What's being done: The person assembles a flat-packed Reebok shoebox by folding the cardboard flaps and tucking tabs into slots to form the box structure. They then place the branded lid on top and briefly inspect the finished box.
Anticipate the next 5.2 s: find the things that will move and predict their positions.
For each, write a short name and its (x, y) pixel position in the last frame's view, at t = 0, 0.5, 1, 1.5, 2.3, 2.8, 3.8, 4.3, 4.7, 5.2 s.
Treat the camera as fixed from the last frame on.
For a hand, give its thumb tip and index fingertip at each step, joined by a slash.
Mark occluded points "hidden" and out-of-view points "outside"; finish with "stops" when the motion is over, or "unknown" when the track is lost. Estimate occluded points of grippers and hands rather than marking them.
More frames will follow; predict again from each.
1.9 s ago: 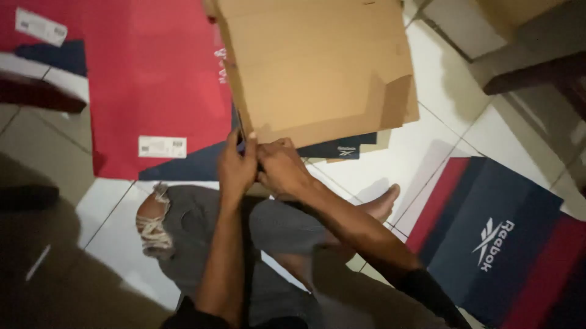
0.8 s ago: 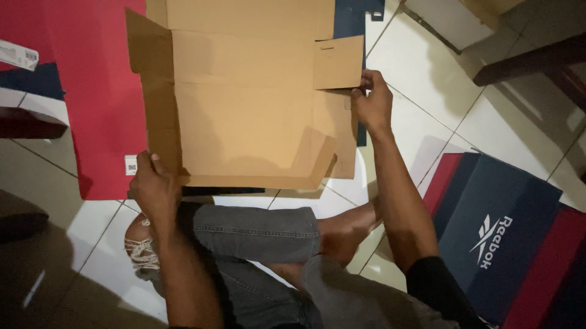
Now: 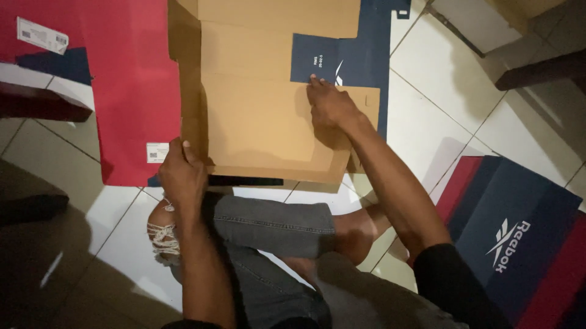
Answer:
brown cardboard Reebok shoebox with hinged lid: (273, 84) (280, 81) (306, 70) (311, 69) (311, 72) (312, 74) (313, 78) (313, 76) (308, 75) (298, 82)
left hand: (185, 146)/(186, 146) (200, 142)/(200, 138) (248, 146)/(244, 138) (259, 160)/(256, 154) (247, 164)/(255, 160) (256, 162)/(258, 157) (256, 156)/(259, 156) (263, 157)/(254, 147) (254, 153)/(249, 150) (231, 150)/(233, 146)
right hand: (315, 107)/(306, 88) (385, 84)/(383, 76) (262, 183)/(260, 166) (269, 176)/(268, 166) (272, 176)/(265, 149) (272, 175)/(262, 146) (271, 175)/(261, 146) (271, 173)/(259, 145) (262, 171)/(249, 145) (287, 161)/(285, 159)

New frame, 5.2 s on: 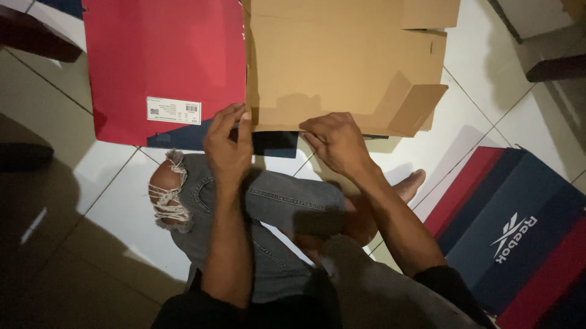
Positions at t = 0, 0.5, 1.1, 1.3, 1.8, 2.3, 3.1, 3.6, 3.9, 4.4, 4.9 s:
brown cardboard Reebok shoebox with hinged lid: (330, 44) (330, 43) (320, 35) (302, 41) (296, 48) (301, 44) (304, 47) (305, 45) (305, 45) stops
left hand: (246, 114)/(248, 110) (251, 139)/(245, 119) (229, 110)/(227, 109) (196, 108)/(196, 107) (196, 105)/(173, 93) (355, 147)/(355, 129) (363, 138)/(363, 131) (365, 139)/(362, 130) (367, 138)/(363, 131) (370, 136)/(367, 134) (364, 136)/(367, 133)
right hand: (303, 134)/(301, 131) (301, 132)/(298, 130) (282, 133)/(279, 129) (300, 132)/(299, 113) (375, 134)/(384, 115) (367, 129)/(371, 113) (387, 150)/(386, 139) (363, 144)/(371, 129) (367, 147)/(372, 128) (364, 143)/(371, 135) (366, 148)/(367, 139)

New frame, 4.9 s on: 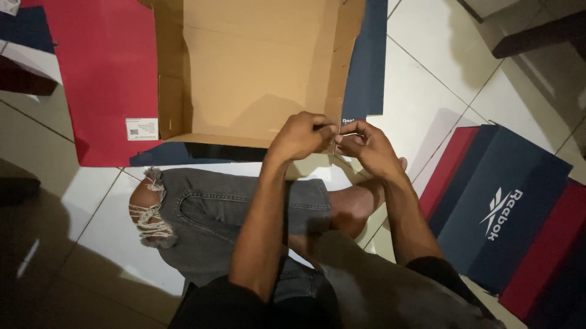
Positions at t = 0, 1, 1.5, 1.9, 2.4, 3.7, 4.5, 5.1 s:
brown cardboard Reebok shoebox with hinged lid: (258, 50) (262, 50) (291, 55) (307, 74) (297, 80) (309, 76) (304, 70) (280, 56)
left hand: (333, 130)/(337, 127) (327, 127)/(333, 110) (217, 112)/(202, 92) (270, 159)/(243, 125) (297, 169)/(253, 134) (248, 98)/(220, 66) (247, 102)/(229, 88) (196, 88)/(175, 58)
right hand: (339, 142)/(340, 133) (338, 141)/(347, 133) (384, 127)/(388, 105) (420, 102)/(422, 87) (407, 70)/(424, 45) (270, 156)/(263, 139) (341, 99)/(343, 84) (394, 81)/(398, 71)

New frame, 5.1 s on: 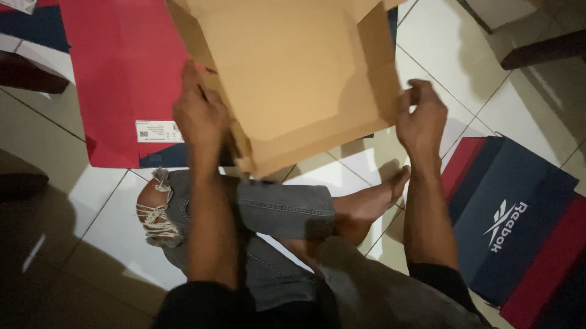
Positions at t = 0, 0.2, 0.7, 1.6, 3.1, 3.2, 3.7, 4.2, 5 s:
brown cardboard Reebok shoebox with hinged lid: (293, 64) (272, 69) (274, 58) (278, 53) (275, 62) (277, 62) (278, 72) (272, 75) (288, 80)
left hand: (208, 92)/(189, 63) (177, 82)/(169, 46) (203, 60)/(192, 45) (202, 56)/(195, 38) (197, 82)/(181, 36) (195, 70)/(186, 39) (191, 86)/(171, 53) (191, 89)/(187, 73) (212, 105)/(206, 83)
right hand: (404, 91)/(409, 82) (376, 123)/(367, 106) (398, 59)/(417, 51) (361, 45)/(367, 35) (363, 46)/(362, 48) (363, 53)/(362, 55) (362, 87)/(382, 57) (350, 83)/(362, 79) (376, 92)/(378, 91)

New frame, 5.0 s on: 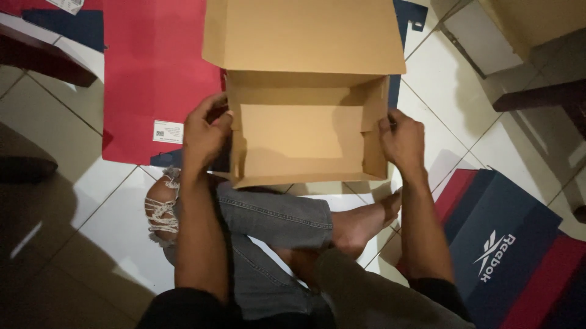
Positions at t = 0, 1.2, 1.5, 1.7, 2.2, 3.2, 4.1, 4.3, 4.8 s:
brown cardboard Reebok shoebox with hinged lid: (304, 99) (345, 107) stops
left hand: (232, 114)/(228, 93) (281, 133)/(277, 128) (281, 133)/(278, 129) (277, 134)/(276, 128) (274, 135)/(271, 127) (275, 132)/(269, 121) (279, 130)/(268, 114) (281, 129)/(271, 113) (278, 131)/(274, 114)
right hand: (383, 118)/(385, 118) (280, 145)/(279, 121) (281, 152)/(279, 123) (281, 150)/(281, 120) (283, 147)/(281, 121) (281, 146)/(281, 115) (281, 152)/(279, 119) stops

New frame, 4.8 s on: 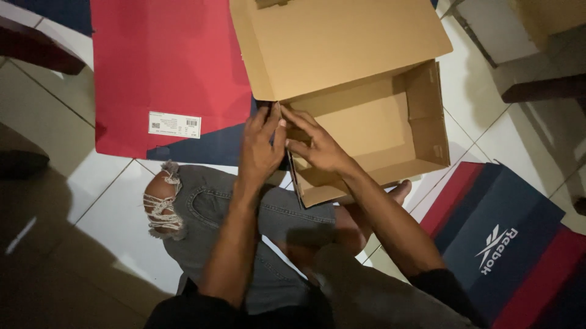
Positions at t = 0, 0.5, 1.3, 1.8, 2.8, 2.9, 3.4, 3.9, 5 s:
brown cardboard Reebok shoebox with hinged lid: (352, 99) (351, 100) (308, 86) (277, 89) (270, 93) stops
left hand: (282, 123)/(279, 104) (285, 128)/(278, 102) (225, 88)/(223, 80) (252, 88)/(244, 74) (337, 133)/(346, 118) (336, 133)/(345, 118) (338, 133)/(347, 119) (344, 140)/(346, 119) (343, 152)/(346, 134)
right hand: (284, 145)/(280, 107) (285, 140)/(279, 104) (407, 110)/(412, 107) (348, 133)/(359, 117) (352, 133)/(361, 115) (351, 132)/(360, 115) (349, 132)/(356, 115) (345, 130)/(353, 114) (343, 123)/(352, 107)

